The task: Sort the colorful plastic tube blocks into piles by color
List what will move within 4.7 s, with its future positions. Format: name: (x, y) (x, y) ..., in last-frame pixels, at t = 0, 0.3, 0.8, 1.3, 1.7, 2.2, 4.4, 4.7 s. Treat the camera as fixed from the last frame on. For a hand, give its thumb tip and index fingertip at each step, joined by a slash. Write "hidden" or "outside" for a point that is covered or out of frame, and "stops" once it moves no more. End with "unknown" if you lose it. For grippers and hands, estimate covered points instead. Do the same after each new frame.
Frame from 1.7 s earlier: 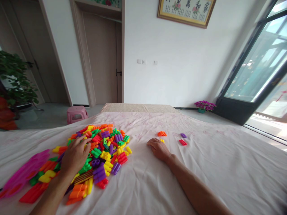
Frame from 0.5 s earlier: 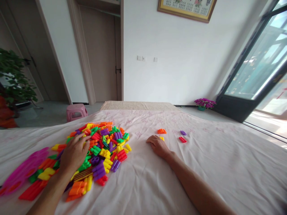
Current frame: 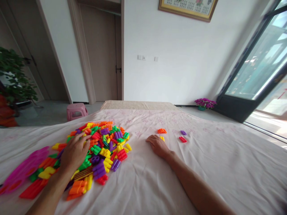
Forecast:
pink plastic plate with holes: (25, 170) (25, 170) (25, 170) (25, 170) (45, 162) (65, 156) (71, 173) (79, 171)
heap of colorful tube blocks: (91, 155) (91, 155) (91, 155) (88, 156) (90, 156) (96, 154) (106, 165) (113, 159)
yellow single tube block: (128, 147) (128, 147) (127, 149) (145, 141) (156, 144) (170, 149) stops
right hand: (151, 143)/(146, 143) (150, 142)/(145, 142) (128, 153)/(123, 151) (146, 142)/(140, 139) (151, 136)/(147, 135) (141, 141)/(139, 136) (141, 137)/(138, 134) (141, 137)/(139, 135)

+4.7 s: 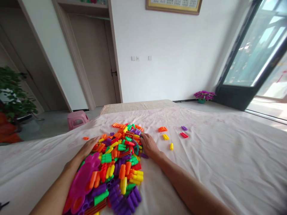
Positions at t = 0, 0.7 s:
pink plastic plate with holes: (83, 179) (88, 175)
left hand: (99, 138)/(102, 137) outside/(78, 197)

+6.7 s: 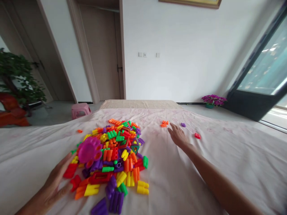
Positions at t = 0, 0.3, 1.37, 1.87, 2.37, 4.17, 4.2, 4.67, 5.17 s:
pink plastic plate with holes: (90, 149) (90, 149) (90, 149) (93, 158) stops
heap of colorful tube blocks: (114, 158) (117, 156) (123, 151) stops
small green tube block: (145, 162) (145, 162) (145, 162) (145, 162) (158, 150) (161, 137) (163, 134) (170, 128) (170, 128)
right hand: (169, 129)/(170, 124) (158, 139)/(156, 132) (158, 140)/(154, 136) (157, 139)/(154, 136) (153, 156)/(153, 151) (162, 139)/(161, 137) (163, 136)/(162, 135) (174, 130)/(172, 126) (148, 140)/(145, 135)

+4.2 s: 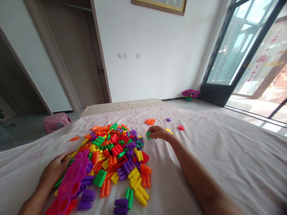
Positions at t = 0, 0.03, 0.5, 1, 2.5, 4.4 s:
small green tube block: (148, 136) (150, 132) (156, 125) stops
right hand: (150, 137)/(148, 136) (151, 134)/(150, 133) (160, 127)/(158, 123) (136, 142)/(133, 137) (136, 140)/(134, 137) (136, 135)/(132, 132)

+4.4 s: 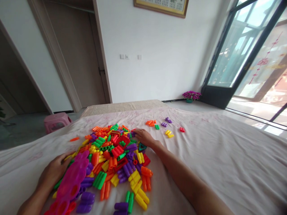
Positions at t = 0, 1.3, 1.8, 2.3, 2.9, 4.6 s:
teal triangle and purple frame tiles: (142, 147) (142, 147) (143, 146) (145, 142) (151, 146) (151, 146)
right hand: (136, 136)/(132, 133) (165, 127)/(164, 124) (146, 142)/(143, 139) (149, 143)/(146, 137) (152, 139)/(152, 139) (135, 149)/(132, 146)

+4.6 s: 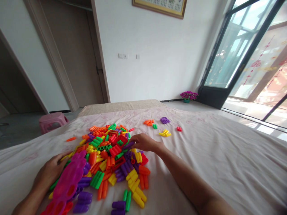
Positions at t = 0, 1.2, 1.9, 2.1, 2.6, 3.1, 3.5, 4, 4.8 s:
green tube block: hidden (131, 144) (132, 143) (139, 132) (153, 130) (154, 129) (153, 130) (153, 133) (155, 133)
long purple tube block: (129, 145) hidden (165, 124) stops
right hand: (133, 149)/(130, 146) (154, 125)/(152, 122) (133, 149)/(131, 143) (141, 135)/(140, 132) (154, 129)/(153, 125) (153, 130)/(153, 126) (152, 131)/(151, 130) (154, 128)/(154, 127) (160, 130)/(159, 131)

